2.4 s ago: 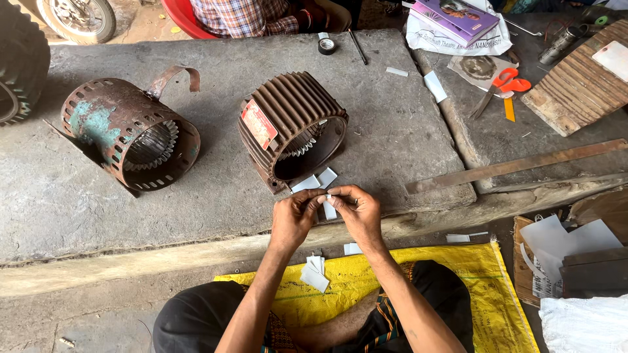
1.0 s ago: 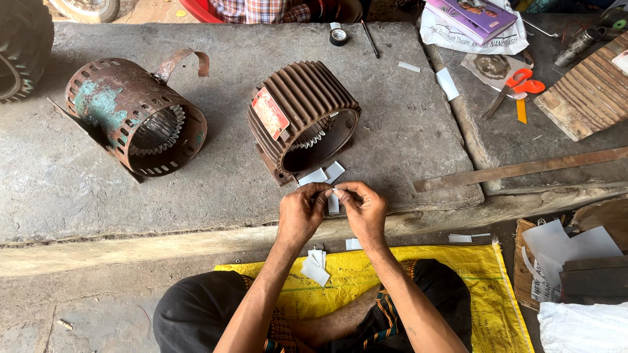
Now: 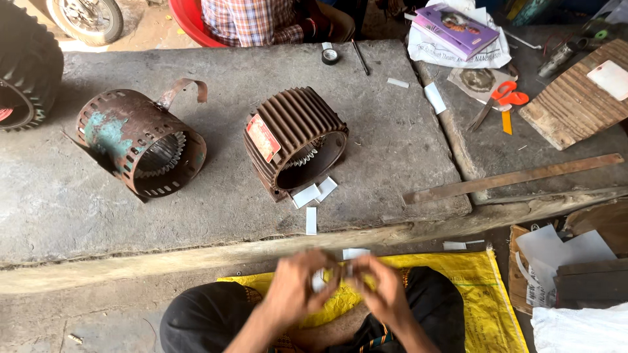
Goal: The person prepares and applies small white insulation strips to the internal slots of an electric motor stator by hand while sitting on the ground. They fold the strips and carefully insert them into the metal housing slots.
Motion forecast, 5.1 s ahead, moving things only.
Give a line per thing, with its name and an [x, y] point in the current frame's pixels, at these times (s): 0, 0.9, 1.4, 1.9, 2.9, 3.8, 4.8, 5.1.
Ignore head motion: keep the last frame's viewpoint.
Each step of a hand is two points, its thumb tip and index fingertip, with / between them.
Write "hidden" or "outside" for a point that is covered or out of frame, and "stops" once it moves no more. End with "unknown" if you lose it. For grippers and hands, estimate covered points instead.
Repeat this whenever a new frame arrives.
small white insulation strip: [329, 274] [338, 335] [353, 263] [366, 202] [368, 205] [371, 203] [367, 200] [366, 201]
long steel ruler: [513, 178] [513, 178] [513, 178] [512, 176] [504, 177] [478, 176] stops
left hand: [329, 278]/[332, 274] [329, 319]/[329, 324] [355, 231]/[359, 226] [377, 232]/[370, 208] [370, 205]/[363, 202] [375, 205]/[362, 194] [389, 227]/[375, 202] [390, 228]/[374, 201]
right hand: [349, 282]/[347, 274] [340, 313]/[338, 316] [394, 242]/[390, 232] [416, 206]/[412, 192] [402, 200]/[403, 194] [379, 197]/[379, 191] stops

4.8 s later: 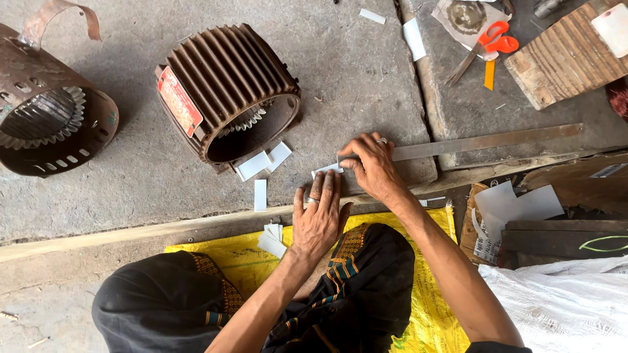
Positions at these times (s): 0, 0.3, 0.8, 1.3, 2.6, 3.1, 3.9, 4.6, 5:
left hand: [350, 204]/[336, 174] [351, 204]/[334, 173] [351, 205]/[335, 174] [351, 203]/[333, 173] [352, 204]/[337, 171] [353, 208]/[338, 172] [362, 214]/[340, 177] stops
right hand: [342, 163]/[344, 154] [343, 164]/[341, 158] [345, 163]/[342, 156] [346, 164]/[343, 160] [346, 166]/[343, 156] [342, 156]/[343, 143] [343, 171]/[345, 160] [354, 160]/[347, 152] [348, 174]/[350, 162]

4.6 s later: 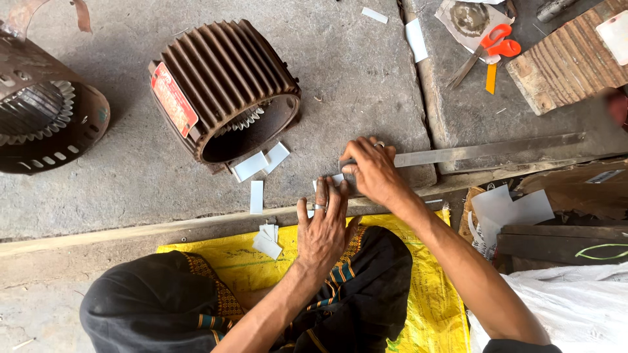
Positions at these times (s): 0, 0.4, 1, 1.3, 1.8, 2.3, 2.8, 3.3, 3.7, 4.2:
small white insulation strip: [329, 181] [330, 184] [330, 183] [331, 184] [330, 183] [331, 179] [319, 164] [312, 148] [309, 146] [332, 176]
long steel ruler: [463, 153] [459, 154] [458, 148] [464, 156] [469, 156] [476, 166] [458, 152] [446, 143] [439, 135] [430, 141]
left hand: [358, 218]/[340, 183] [358, 219]/[342, 185] [357, 219]/[342, 183] [360, 222]/[341, 185] [351, 222]/[336, 184] [346, 217]/[335, 179] [338, 204]/[323, 165] [335, 190]/[321, 151] [336, 187]/[318, 149] [329, 193]/[330, 173]
right hand: [353, 166]/[346, 158] [346, 179]/[349, 168] [345, 171]/[347, 163] [344, 174]/[347, 163] [352, 176]/[349, 169] [362, 178]/[351, 172] [358, 163]/[346, 155] [343, 148]/[329, 138] [347, 151]/[331, 141] [354, 147]/[339, 136]

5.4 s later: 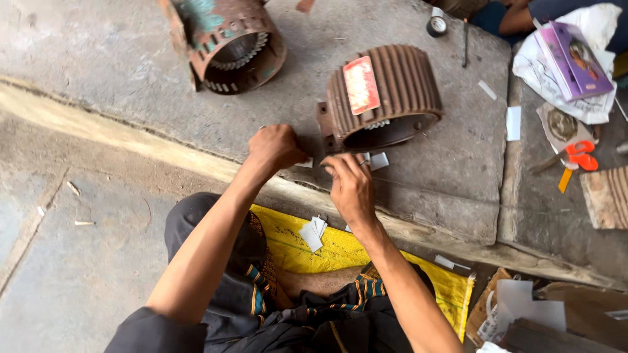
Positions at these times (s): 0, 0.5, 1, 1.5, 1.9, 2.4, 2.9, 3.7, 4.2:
small white insulation strip: [304, 163] [306, 161] hidden hidden hidden hidden [311, 214] hidden hidden
long steel ruler: [427, 194] [406, 181] [431, 182] [528, 199] [466, 204] [494, 250] outside [473, 246] [492, 312]
left hand: [307, 162]/[291, 150] [308, 156]/[293, 141] [315, 151]/[299, 116] [339, 169]/[324, 102] [305, 169]/[308, 156] [282, 181]/[280, 172] [313, 222]/[316, 204] [394, 258]/[399, 245] [403, 244]/[408, 230]
right hand: [331, 168]/[326, 163] [325, 161]/[321, 154] [344, 166]/[335, 160] [475, 195]/[478, 190] [397, 219]/[414, 195] [448, 240]/[456, 229] outside [466, 241]/[471, 243] [483, 314]/[483, 289]

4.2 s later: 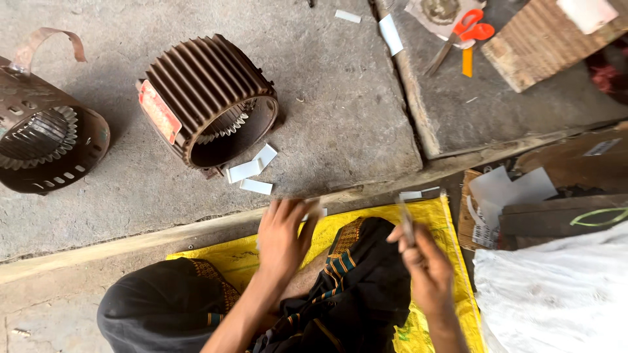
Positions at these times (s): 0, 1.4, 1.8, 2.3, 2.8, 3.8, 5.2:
small white insulation strip: hidden [321, 160] [321, 158] [331, 197] [344, 251] hidden hidden
long steel ruler: [412, 240] [403, 276] [406, 282] [383, 313] [368, 314] [378, 329] [429, 283]
left hand: [315, 217]/[311, 202] [332, 194]/[321, 160] [333, 191]/[320, 159] [313, 186]/[319, 163] [329, 244]/[346, 243] [341, 226]/[337, 220] [334, 151]/[327, 134]
right hand: [403, 248]/[399, 221] [337, 183]/[335, 157] [342, 189]/[335, 160] [347, 218]/[359, 192] [369, 225]/[351, 220] [355, 222]/[353, 215] [335, 179]/[332, 158]

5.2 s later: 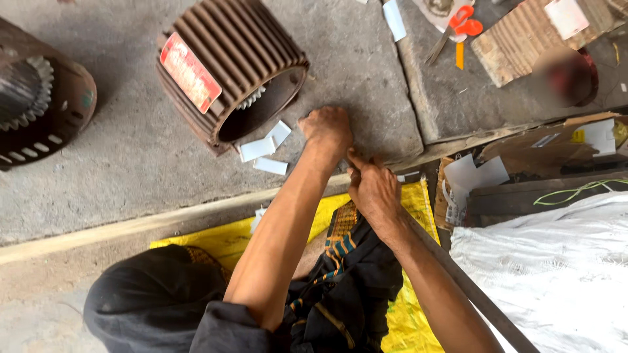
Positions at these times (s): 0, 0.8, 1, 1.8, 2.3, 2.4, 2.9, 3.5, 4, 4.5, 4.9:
long steel ruler: [453, 272] [450, 273] [451, 275] [359, 166] hidden hidden hidden hidden [360, 154] hidden hidden
left hand: [347, 141]/[338, 122] [349, 140]/[341, 122] [345, 135]/[341, 121] [343, 138]/[341, 128] [349, 147]/[341, 129] [351, 151]/[341, 130] [346, 141]/[340, 127] [340, 139]/[338, 126] [346, 186]/[340, 154] [350, 191]/[341, 158] [350, 190]/[340, 157]

